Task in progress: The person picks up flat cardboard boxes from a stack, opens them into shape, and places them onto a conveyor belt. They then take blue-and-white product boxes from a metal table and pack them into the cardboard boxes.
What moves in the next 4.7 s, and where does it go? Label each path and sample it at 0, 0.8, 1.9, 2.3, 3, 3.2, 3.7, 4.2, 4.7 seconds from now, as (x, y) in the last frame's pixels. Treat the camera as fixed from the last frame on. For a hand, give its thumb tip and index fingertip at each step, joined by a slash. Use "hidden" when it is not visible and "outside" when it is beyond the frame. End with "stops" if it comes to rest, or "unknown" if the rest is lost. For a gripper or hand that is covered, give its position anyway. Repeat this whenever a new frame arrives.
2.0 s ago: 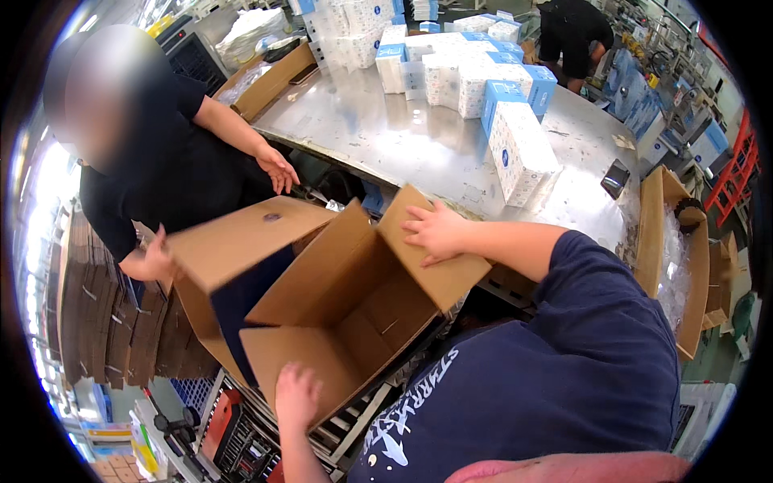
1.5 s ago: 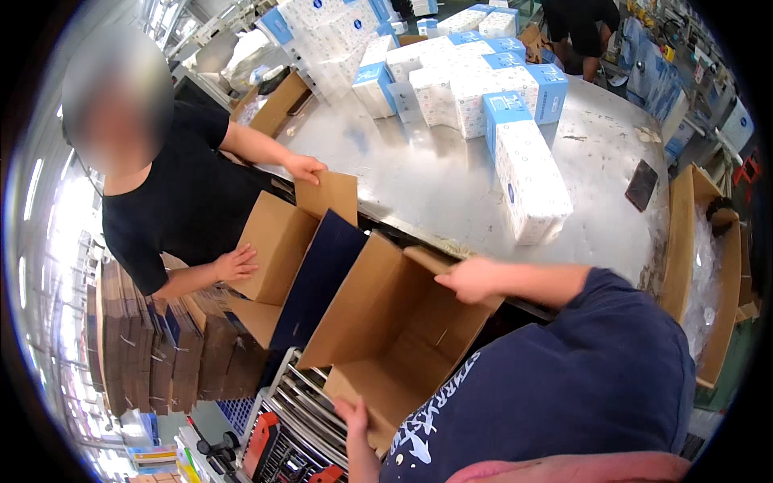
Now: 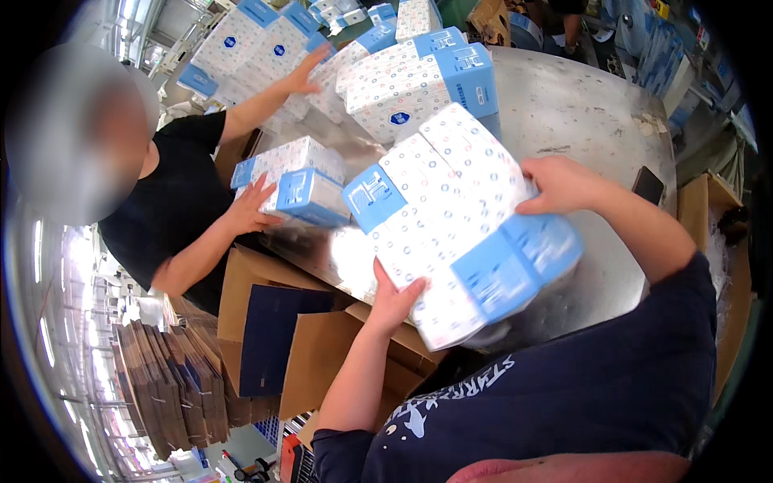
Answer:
bunch of three blue-and-white product packs: (459, 227) (356, 299) (396, 422) (383, 413) (379, 404) stops
bunch of three blue-and-white product packs: (411, 78) (411, 78) (411, 78) (411, 78) (411, 78) (411, 78) (413, 105) (399, 124) (412, 141)
left hand: (417, 276)/(385, 249) (394, 390)/(383, 363) (397, 427)/(370, 405) (398, 422)/(361, 393) (364, 394)/(352, 377) (364, 392)/(357, 388) (391, 375)/(390, 368) (376, 376)/(374, 370) (377, 373)/(373, 366)
right hand: (524, 208)/(518, 167) (479, 329)/(454, 287) (670, 300)/(673, 302) (669, 307)/(673, 309) (364, 398)/(369, 389) (367, 375)/(367, 360) (439, 130)/(407, 97) (402, 122)/(396, 86) (405, 100)/(390, 69)

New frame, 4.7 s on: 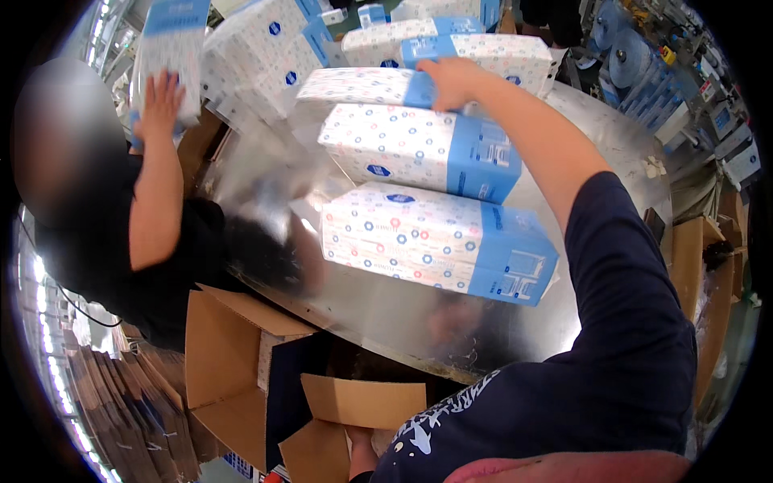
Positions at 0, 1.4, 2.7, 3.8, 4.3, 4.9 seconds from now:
cardboard box with navy flaps: (347, 420) (347, 420) (360, 473) (314, 470) outside outside
bunch of three blue-and-white product packs: (423, 157) (414, 387) outside hidden hidden hidden
left hand: (368, 411)/(361, 403) outside/(295, 445) outside outside outside outside
right hand: (439, 110)/(423, 70) (543, 318)/(505, 273) outside/(374, 481) outside/(308, 477) outside (427, 421)/(427, 411)

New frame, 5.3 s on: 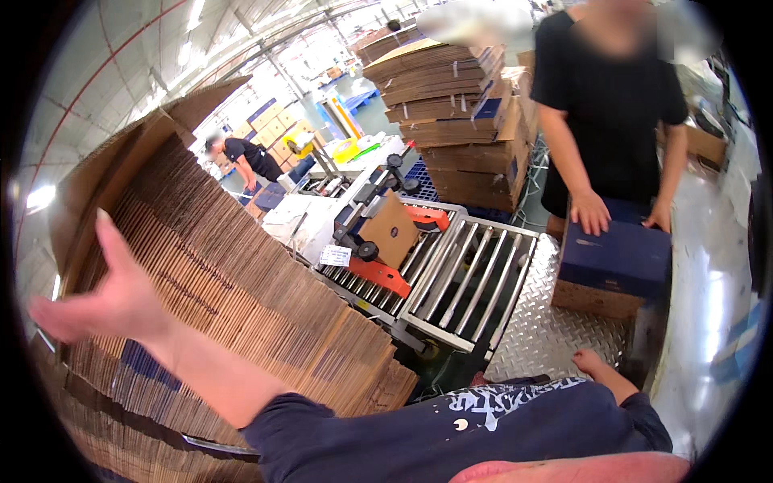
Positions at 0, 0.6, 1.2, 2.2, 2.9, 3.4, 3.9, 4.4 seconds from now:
cardboard box with navy flaps: (115, 163) hidden (714, 202) (571, 310) (595, 335) (576, 342) (595, 332) (589, 331)
right hand: (572, 359)/(574, 357) (595, 372)/(599, 355) unknown

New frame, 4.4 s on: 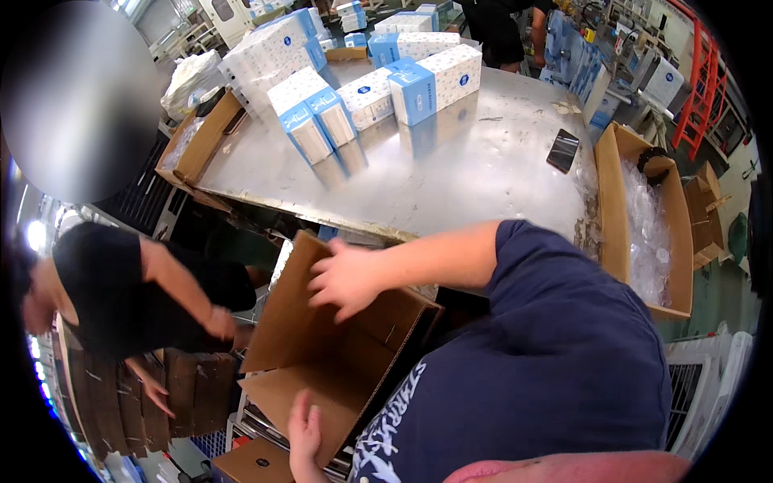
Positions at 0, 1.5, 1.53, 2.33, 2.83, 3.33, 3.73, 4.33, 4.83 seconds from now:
cardboard box with navy flaps: (336, 350) (305, 244) stops
bunch of three blue-and-white product packs: (312, 112) (307, 129) (302, 133) (303, 134) (343, 137) (395, 189) (375, 180) (274, 203) (336, 373)
left hand: (323, 414)/(311, 395) (294, 181)/(283, 172) (295, 174)/(281, 168) (300, 160)/(284, 150) (307, 148)/(302, 135) (367, 230)/(353, 200) (336, 230)/(328, 213) (218, 307)/(232, 281) (306, 377)/(301, 363)
right hand: (346, 318)/(323, 301) (305, 144)/(294, 133) (306, 145)/(294, 135) (382, 116)/(351, 105) (423, 125)/(405, 92) (409, 143)/(407, 135) (412, 118)/(398, 135) (363, 130)/(341, 127) (396, 264)/(380, 256)

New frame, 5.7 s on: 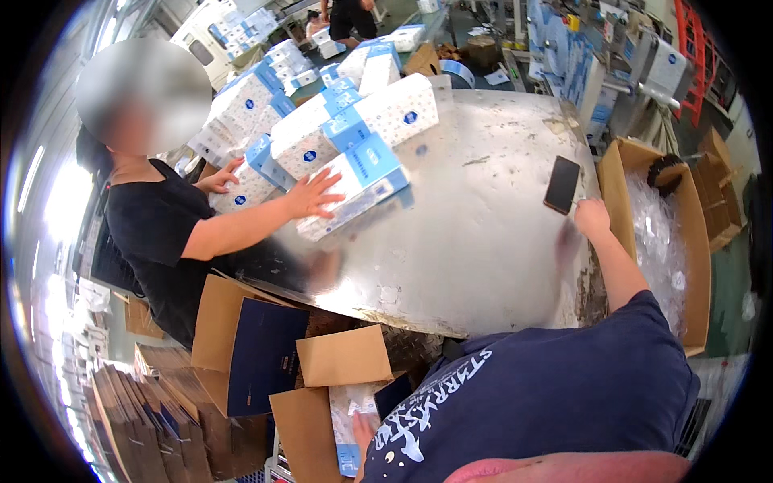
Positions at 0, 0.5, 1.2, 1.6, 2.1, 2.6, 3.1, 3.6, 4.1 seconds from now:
bunch of three blue-and-white product packs: (386, 106) (386, 106) (386, 106) (386, 106) (395, 136) (381, 181) (382, 173) (383, 192) (435, 235)
small clear plastic piece: (577, 211) (447, 285) (344, 384) (359, 408) hidden hidden hidden hidden hidden
left hand: (372, 421)/(358, 408) (388, 404)/(374, 388) (351, 398)/(343, 389) (364, 406)/(364, 406) (355, 401)/(347, 399) (354, 404)/(350, 396) (352, 394)/(344, 390) (307, 328)/(300, 320) (385, 274)/(389, 268)
right hand: (577, 209)/(579, 211) (445, 285)/(441, 281) (346, 381)/(332, 371) (374, 331)/(370, 317) (413, 175)/(383, 147) (324, 174)/(327, 152) (392, 183)/(383, 171) (386, 168)/(373, 135) (465, 175)/(457, 189)

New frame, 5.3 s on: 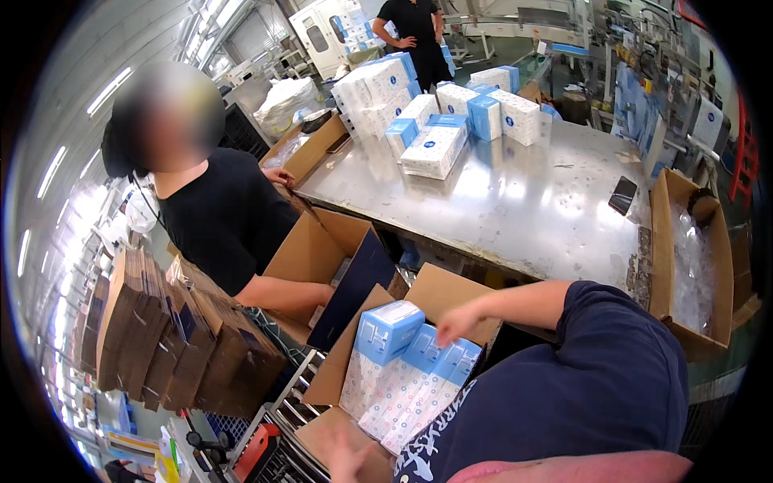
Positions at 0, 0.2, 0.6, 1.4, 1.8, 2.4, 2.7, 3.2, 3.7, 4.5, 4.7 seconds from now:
cardboard box with navy flaps: (396, 368) (394, 368) (383, 371) (387, 378) (382, 380) (276, 451) (261, 464) (255, 477) outside hidden hidden
bunch of three blue-and-white product packs: (405, 374) (406, 376) (395, 353) (395, 353) hidden hidden hidden hidden hidden hidden hidden
left hand: (368, 447)/(335, 427) (346, 458)/(325, 451) (408, 441)/(392, 428) (390, 425)/(350, 434) (330, 407)/(318, 403) (279, 448)/(253, 451) (276, 449)/(253, 447) (284, 476)/(268, 467) unknown
right hand: (437, 345)/(436, 343) (374, 338)/(377, 322) (407, 321)/(412, 304) (355, 336)/(353, 326) (392, 334)/(394, 310) (276, 427)/(279, 399) (281, 431)/(289, 429) (429, 399)/(427, 393) (454, 366)/(447, 363) (500, 326)/(497, 324) (475, 328)/(464, 324)

